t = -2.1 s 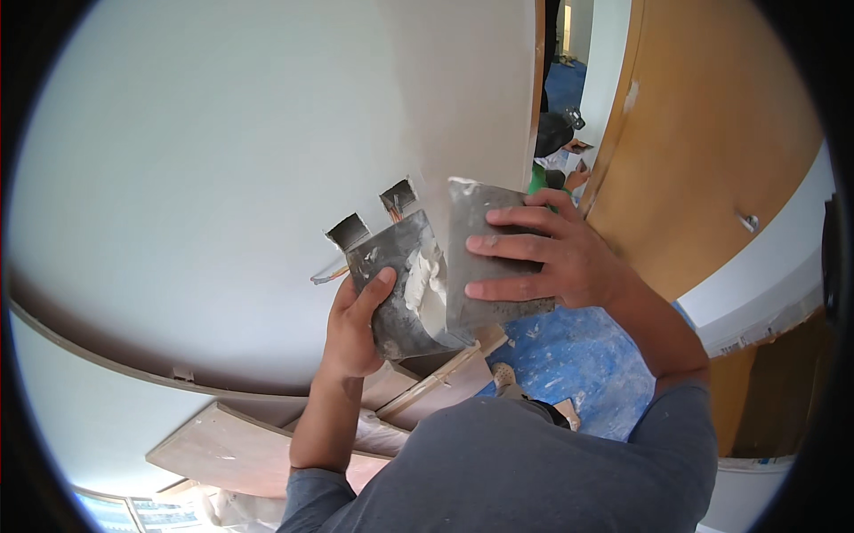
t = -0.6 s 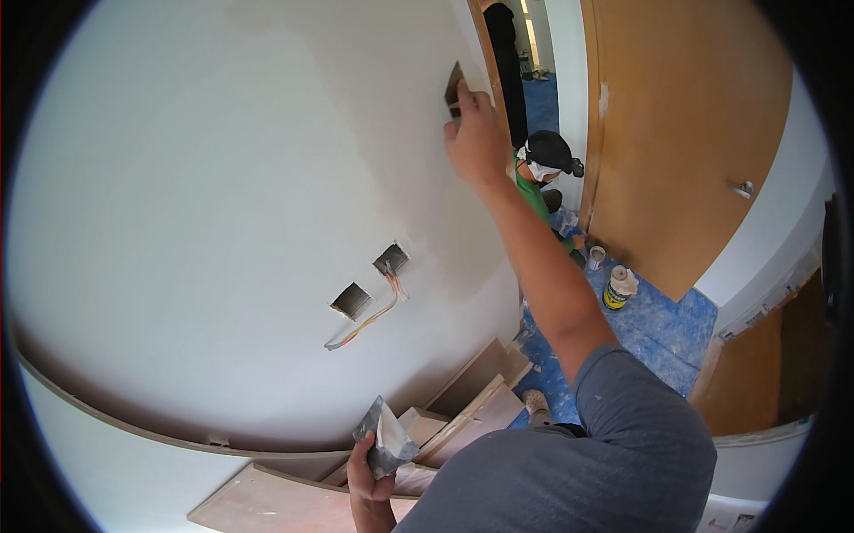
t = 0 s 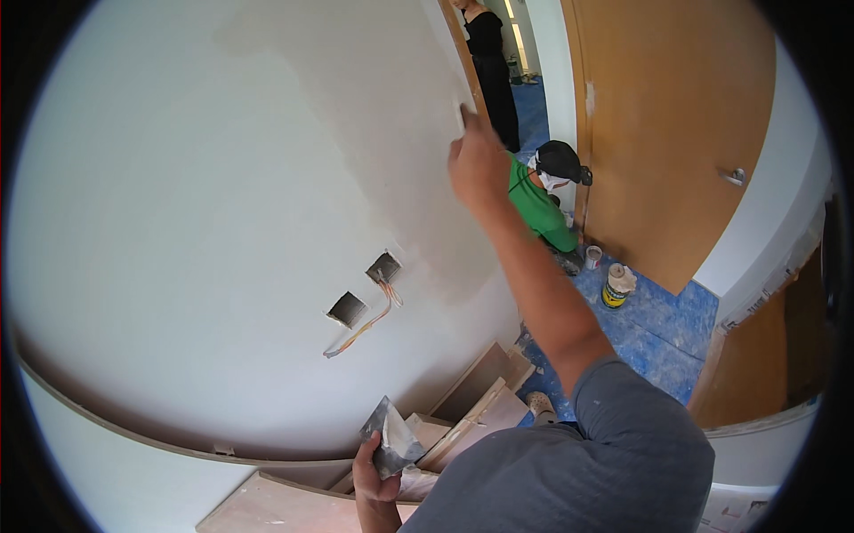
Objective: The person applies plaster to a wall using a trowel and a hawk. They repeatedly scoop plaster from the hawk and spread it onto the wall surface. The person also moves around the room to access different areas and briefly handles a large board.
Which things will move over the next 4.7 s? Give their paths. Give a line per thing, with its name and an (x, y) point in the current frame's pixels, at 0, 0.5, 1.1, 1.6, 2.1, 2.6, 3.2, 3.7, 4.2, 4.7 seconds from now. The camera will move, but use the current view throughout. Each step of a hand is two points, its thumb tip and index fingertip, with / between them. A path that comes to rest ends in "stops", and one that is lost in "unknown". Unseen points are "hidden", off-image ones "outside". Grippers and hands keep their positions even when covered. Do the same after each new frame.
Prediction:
dark steel plaster scraper plate (hawk): (392, 437) (390, 436) (394, 436) (395, 437) (395, 429) (393, 366) (389, 375) (359, 378) (381, 426) (366, 445)
grey steel plastering trowel blade: (466, 120) (419, 104) (478, 133) (465, 120) (386, 192) (434, 380) (443, 324) (452, 134) (443, 51) (357, 100)
left hand: (374, 434)/(383, 422) (373, 434)/(381, 422) (375, 432)/(385, 422) (376, 433)/(384, 421) (374, 425)/(383, 411) (369, 364)/(382, 345) (366, 358)/(380, 335) (335, 366)/(348, 348) (364, 423)/(371, 409) (351, 444)/(358, 430)
right hand: (458, 143)/(459, 111) (416, 139)/(432, 100) (474, 154)/(474, 123) (462, 150)/(471, 118) (390, 231)/(399, 178) (440, 393)/(406, 390) (469, 335)/(428, 357) (480, 152)/(459, 132) (447, 69)/(448, 42) (366, 136)/(373, 89)

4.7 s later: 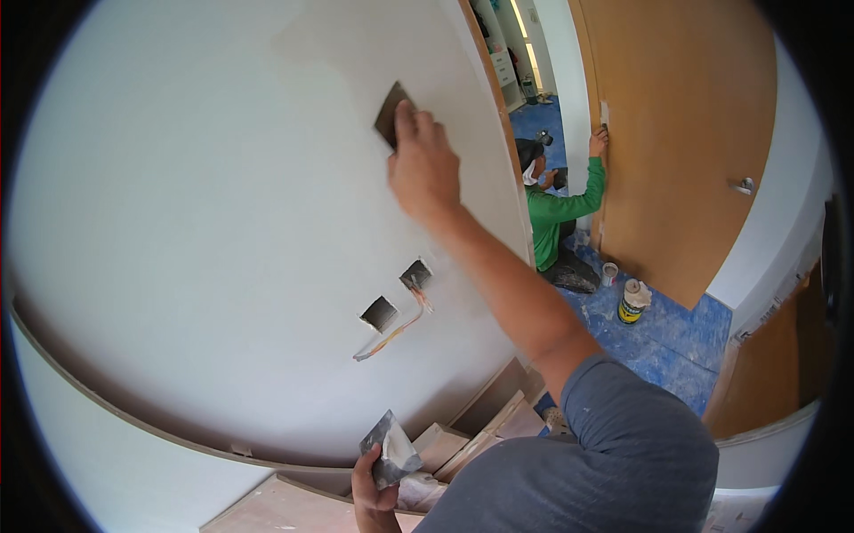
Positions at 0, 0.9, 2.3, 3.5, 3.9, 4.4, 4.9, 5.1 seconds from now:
dark steel plaster scraper plate (hawk): (390, 449) (396, 447) (406, 450) (424, 388) (448, 364) (412, 359) (386, 385) (401, 405)
grey steel plastering trowel blade: (395, 116) (395, 107) (366, 235) (469, 282) (503, 333) (474, 308) (477, 51) (468, 35)
left hand: (375, 448)/(382, 434) (381, 447)/(388, 434) (389, 447)/(398, 434) (401, 384)/(411, 370) (418, 356)/(431, 337) (381, 338)/(399, 313) (358, 377)/(369, 357) (377, 402)/(384, 385)
right hand: (403, 150)/(410, 106) (408, 140)/(414, 102) (394, 262)/(388, 219) (472, 312)/(466, 275) (524, 346)/(483, 337) (502, 315)/(460, 346) (484, 66)/(480, 51) (477, 54)/(473, 37)

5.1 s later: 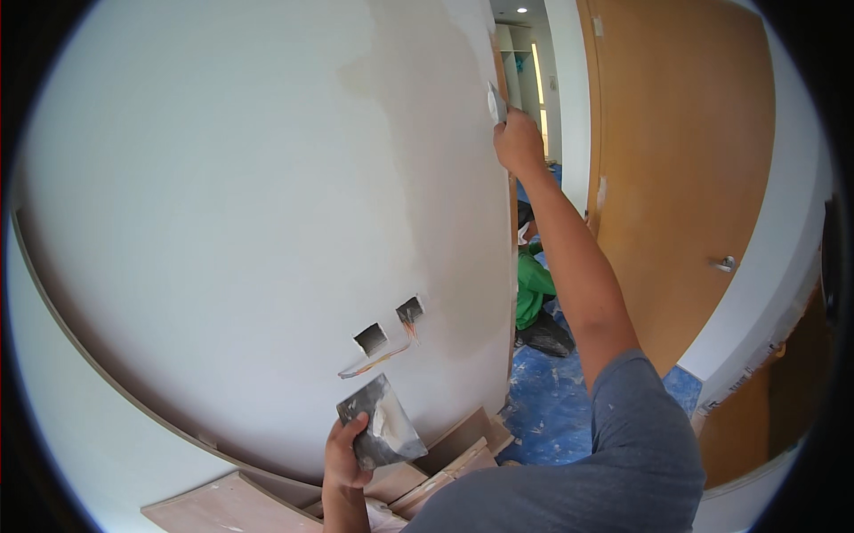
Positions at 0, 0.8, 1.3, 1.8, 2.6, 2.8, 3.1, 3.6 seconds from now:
dark steel plaster scraper plate (hawk): (380, 422) (356, 466) (353, 470) (361, 465) (359, 467) (362, 428) (376, 406) (361, 397)
grey steel plastering trowel blade: (498, 105) (378, 135) (495, 106) (335, 179) (398, 195) (365, 232) (423, 403) (484, 374)
left hand: (359, 415)/(367, 402) (343, 468)/(350, 453) (338, 471)/(344, 456) (343, 463)/(352, 452) (339, 462)/(347, 451) (341, 425)/(350, 410) (351, 402)/(362, 390) (366, 420)/(358, 392)
right hand: (502, 124)/(501, 108) (387, 165)/(401, 129) (491, 130)/(498, 113) (360, 214)/(362, 172) (403, 224)/(416, 187) (376, 272)/(379, 229) (427, 409)/(408, 395) (495, 381)/(483, 366)

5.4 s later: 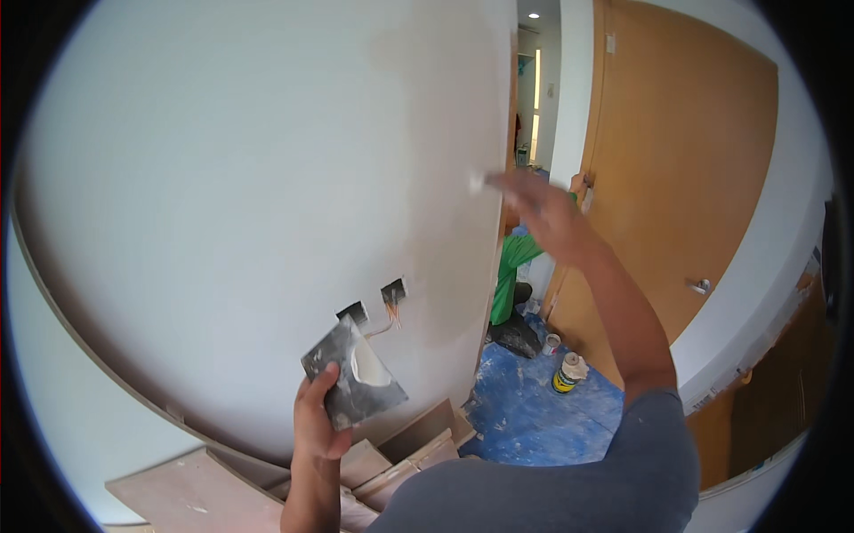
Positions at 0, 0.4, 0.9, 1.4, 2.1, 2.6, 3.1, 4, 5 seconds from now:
dark steel plaster scraper plate (hawk): (354, 373) (352, 420) (333, 447) (339, 441) (342, 443) (333, 456) (348, 405) (530, 340) (473, 348)
grey steel plastering trowel blade: (494, 183) (514, 60) (476, 47) (465, 54) (377, 70) (449, 94) (417, 356) (553, 322) (445, 12)
left hand: (334, 366)/(345, 355) (336, 416)/(342, 409) (326, 449)/(325, 432) (335, 458)/(333, 433) (331, 446)/(333, 429) (322, 454)/(325, 444) (326, 401)/(335, 389) (527, 358)/(543, 324) (487, 354)/(483, 348)
right hand: (505, 234)/(483, 222) (513, 78)/(516, 79) (466, 69)/(478, 61) (455, 69)/(459, 63) (401, 101)/(402, 91) (449, 121)/(462, 102) (420, 368)/(401, 336) (558, 315)/(534, 314) (465, 14)/(433, 23)

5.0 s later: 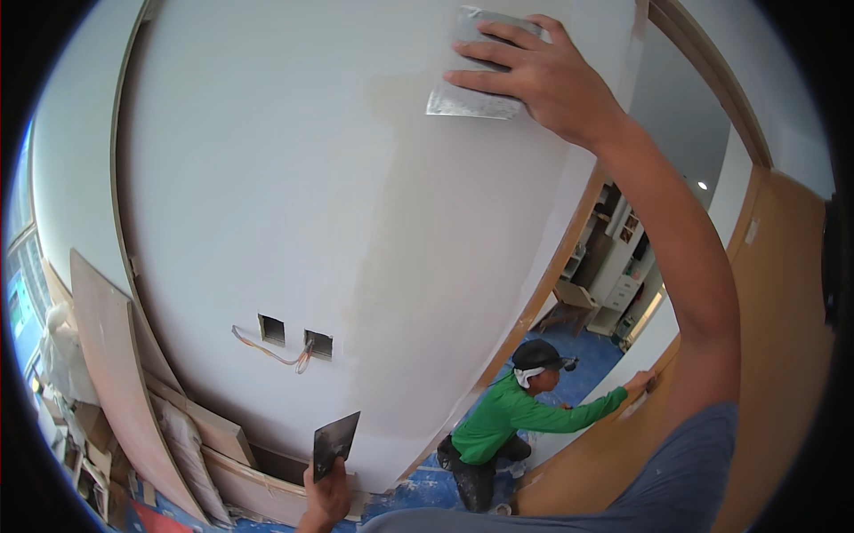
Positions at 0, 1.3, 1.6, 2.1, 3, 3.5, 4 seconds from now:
dark steel plaster scraper plate (hawk): (335, 444) (438, 456) (427, 463) (454, 442) (553, 359) (475, 366) (407, 412)
grey steel plastering trowel blade: (480, 64) (566, 117) (435, 93) (539, 143) (575, 331) (647, 173) (475, 26)
left hand: (340, 460)/(344, 453) (446, 470)/(435, 456) (437, 476)/(429, 462) (462, 455)/(451, 437) (555, 385)/(539, 353) (455, 388)/(495, 346) (399, 411)/(407, 389)
right hand: (512, 75)/(458, 74) (601, 111)/(556, 106) (471, 84)/(422, 82) (569, 146)/(524, 146) (583, 338)/(577, 309) (641, 210)/(629, 182) (500, 29)/(457, 26)

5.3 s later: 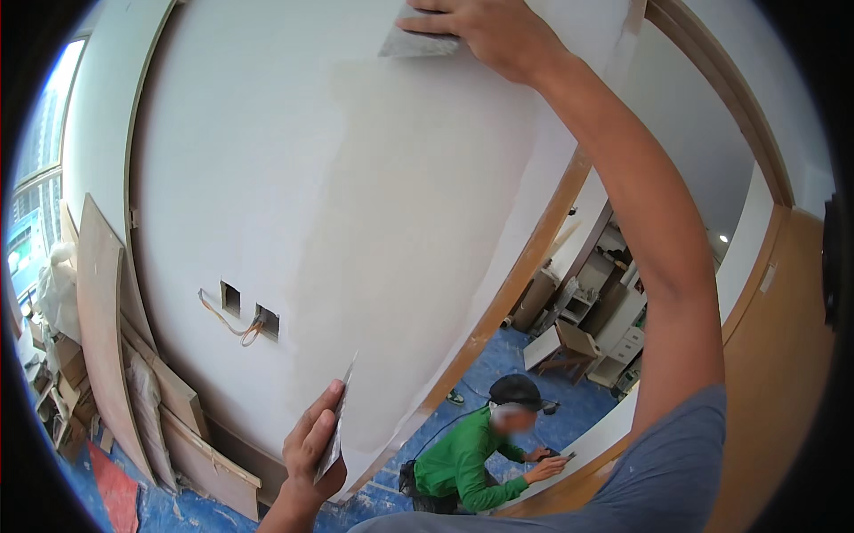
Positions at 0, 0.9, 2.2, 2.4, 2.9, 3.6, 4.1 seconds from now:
dark steel plaster scraper plate (hawk): (335, 420) (381, 420) (349, 520) outside outside (267, 528) (261, 532)
grey steel plastering trowel blade: (424, 27) (608, 127) (420, 508) (450, 475) (572, 131) (531, 220) (493, 313)
left hand: (331, 421)/(328, 398) (374, 436)/(376, 408) (327, 519)/(344, 508) outside/(291, 524) outside (249, 528)/(259, 518) (245, 528)/(256, 522)
right hand: (460, 22)/(417, 18) (628, 135)/(587, 121) (436, 519)/(401, 503) (467, 489)/(447, 465) (593, 157)/(568, 119) (553, 241)/(526, 202) (518, 329)/(489, 296)

